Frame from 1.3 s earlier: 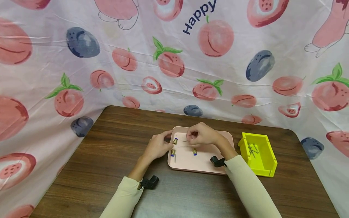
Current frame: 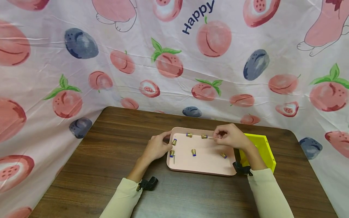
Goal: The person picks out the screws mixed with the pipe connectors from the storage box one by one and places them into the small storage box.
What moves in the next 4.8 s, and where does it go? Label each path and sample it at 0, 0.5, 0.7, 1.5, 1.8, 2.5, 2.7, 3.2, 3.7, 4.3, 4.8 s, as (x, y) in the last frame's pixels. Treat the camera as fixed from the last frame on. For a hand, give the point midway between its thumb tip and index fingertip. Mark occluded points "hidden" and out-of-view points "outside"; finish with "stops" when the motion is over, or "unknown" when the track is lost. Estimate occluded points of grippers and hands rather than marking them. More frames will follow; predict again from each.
small metal screw: (210, 138) (226, 139) (231, 139) (250, 138) (254, 139) (254, 142) hidden hidden hidden hidden hidden
right hand: (208, 140) (222, 140) (228, 140) (246, 138) (249, 138) (248, 139) (248, 138) (235, 135) (221, 134) (205, 133) (194, 133)

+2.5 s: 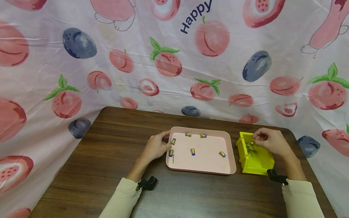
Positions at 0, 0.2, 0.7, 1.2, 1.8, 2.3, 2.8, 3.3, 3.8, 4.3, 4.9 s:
right hand: (247, 139) (247, 139) (234, 136) (220, 134) (204, 133) (192, 134) (183, 138) (174, 149) (170, 154) (170, 155) (170, 159)

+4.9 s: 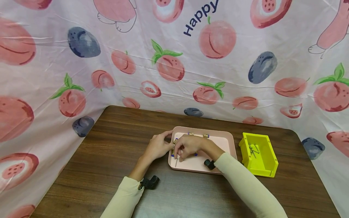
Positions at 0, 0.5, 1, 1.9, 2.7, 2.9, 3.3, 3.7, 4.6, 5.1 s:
small metal screw: (177, 162) (179, 161) (180, 159) (181, 151) (184, 144) (185, 143) (189, 140) (194, 139) (213, 135) (227, 135)
right hand: (172, 159) (175, 158) (178, 155) (180, 149) (182, 144) (183, 143) (187, 141) (192, 139) (210, 136) (223, 137)

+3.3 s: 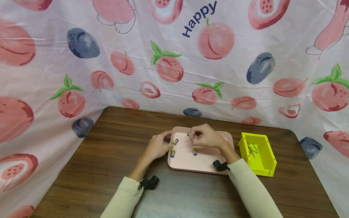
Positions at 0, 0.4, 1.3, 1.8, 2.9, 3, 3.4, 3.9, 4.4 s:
small metal screw: (188, 140) (193, 139) (212, 135) (226, 135) (252, 136) (254, 136) (255, 139) (255, 141) hidden
right hand: (186, 141) (191, 139) (209, 136) (222, 137) (247, 137) stops

